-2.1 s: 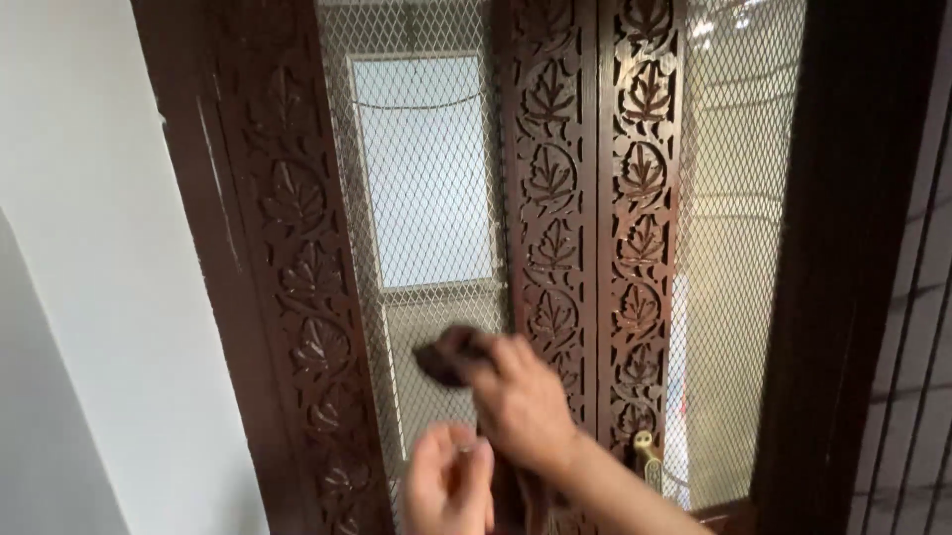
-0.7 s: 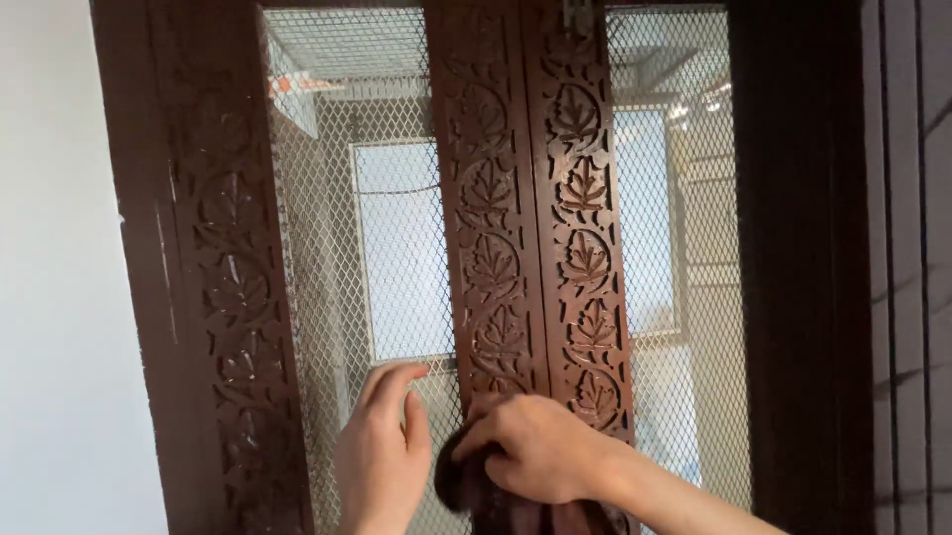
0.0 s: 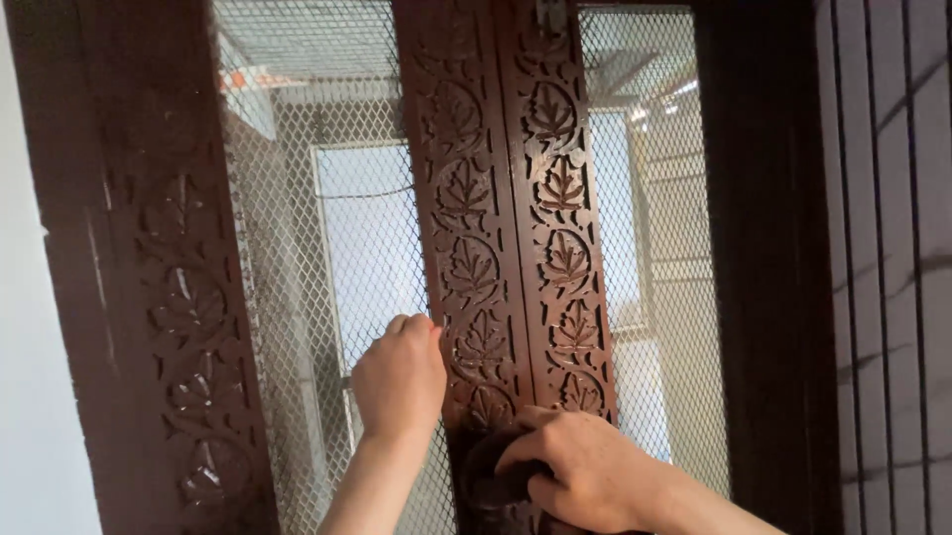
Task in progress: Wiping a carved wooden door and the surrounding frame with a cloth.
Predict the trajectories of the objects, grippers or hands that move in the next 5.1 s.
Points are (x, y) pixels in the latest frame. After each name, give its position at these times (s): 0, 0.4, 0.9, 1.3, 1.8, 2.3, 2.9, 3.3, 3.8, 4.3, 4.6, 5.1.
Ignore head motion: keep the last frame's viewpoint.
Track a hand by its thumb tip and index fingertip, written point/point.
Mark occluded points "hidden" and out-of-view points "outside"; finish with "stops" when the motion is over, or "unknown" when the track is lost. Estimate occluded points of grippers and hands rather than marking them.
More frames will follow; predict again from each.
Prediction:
dark brown cloth: (498, 476) (494, 474) (505, 486) (540, 411) (491, 519) (470, 432) (535, 463) (605, 452) (661, 351) (611, 321) (571, 354) (514, 400)
left hand: (442, 331)/(425, 333) (434, 342)/(426, 364) (434, 330)/(424, 337) (402, 359)/(393, 377) (434, 357)/(430, 350) (403, 366)/(386, 372) (460, 403)/(436, 400) (484, 315)/(466, 301) (506, 313)/(487, 313) (471, 338)/(465, 362) (454, 381)/(459, 403) unknown
right hand: (538, 489)/(508, 466) (532, 484)/(495, 463) (540, 501)/(505, 477) (514, 362)/(496, 307) (524, 530)/(485, 516) (481, 419)/(451, 354) (542, 431)/(504, 407) (587, 430)/(537, 411) (625, 274)/(586, 237) (582, 241)/(551, 199) (536, 485)/(526, 474) (547, 392)/(520, 368)

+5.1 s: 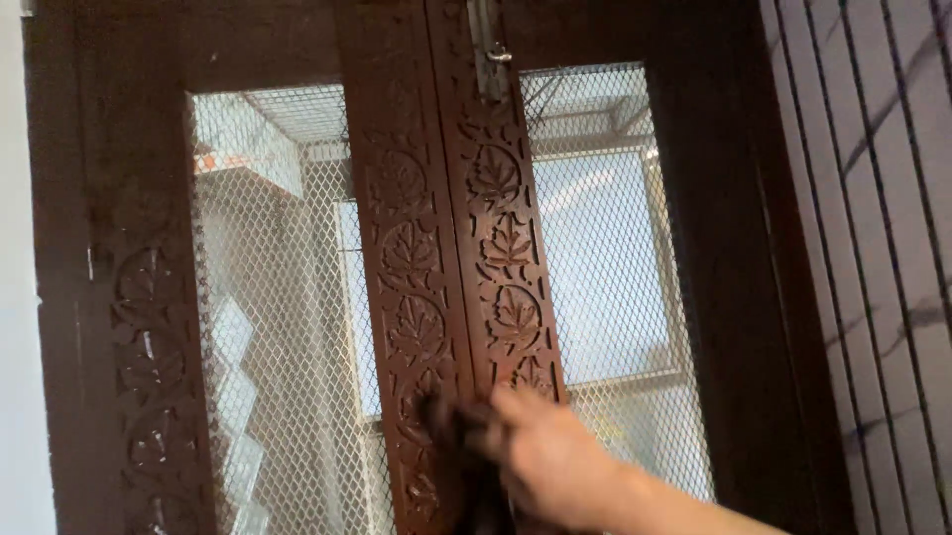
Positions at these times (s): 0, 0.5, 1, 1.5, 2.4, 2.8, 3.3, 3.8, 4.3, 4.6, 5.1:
dark brown cloth: (473, 453) (505, 345) (554, 242) (675, 254) (543, 120) (498, 48) (476, 67) (325, 59) (87, 166) (94, 347) outside
right hand: (509, 446)/(481, 417) (545, 372)/(519, 341) (576, 296)/(560, 251) (654, 193)/(657, 139) (498, 31)/(471, 12) outside outside outside (26, 71)/outside (16, 247)/(10, 224) outside

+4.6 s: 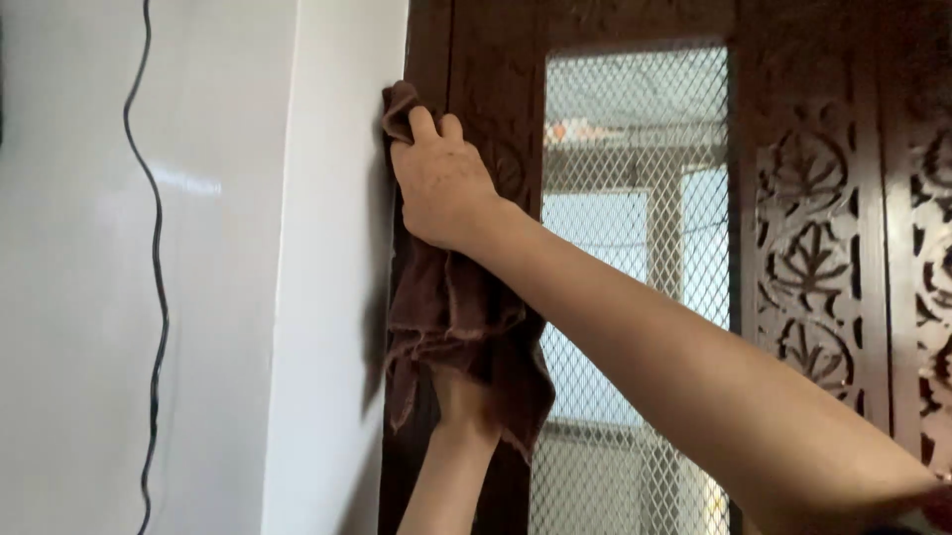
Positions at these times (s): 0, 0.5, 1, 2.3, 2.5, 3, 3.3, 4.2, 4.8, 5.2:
dark brown cloth: (454, 297) (384, 526) outside outside outside outside outside outside outside outside
left hand: (512, 316)/(486, 280) outside outside outside outside outside outside outside outside outside
right hand: (423, 199)/(417, 179) (385, 405)/(383, 366) outside/(385, 525) outside outside outside outside outside outside outside

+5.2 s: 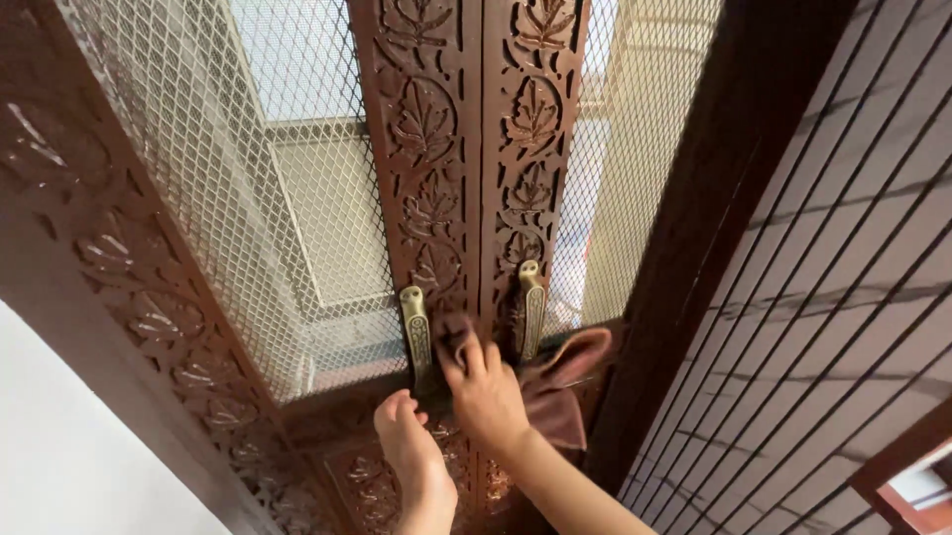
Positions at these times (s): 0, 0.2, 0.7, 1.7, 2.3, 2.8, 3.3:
dark brown cloth: (521, 383) (518, 412) (514, 473) (490, 373) (446, 375) hidden hidden
left hand: (407, 402)/(405, 392) (448, 391)/(457, 388) (452, 349)/(459, 354) (419, 429)/(439, 429) (388, 440)/(398, 434) (469, 388)/(430, 373) (462, 384)/(430, 372)
right hand: (466, 389)/(446, 345) (482, 506)/(474, 478) (526, 498)/(510, 456) (511, 424)/(501, 364) (468, 428)/(460, 391) (481, 517)/(489, 510) (496, 526)/(501, 517)

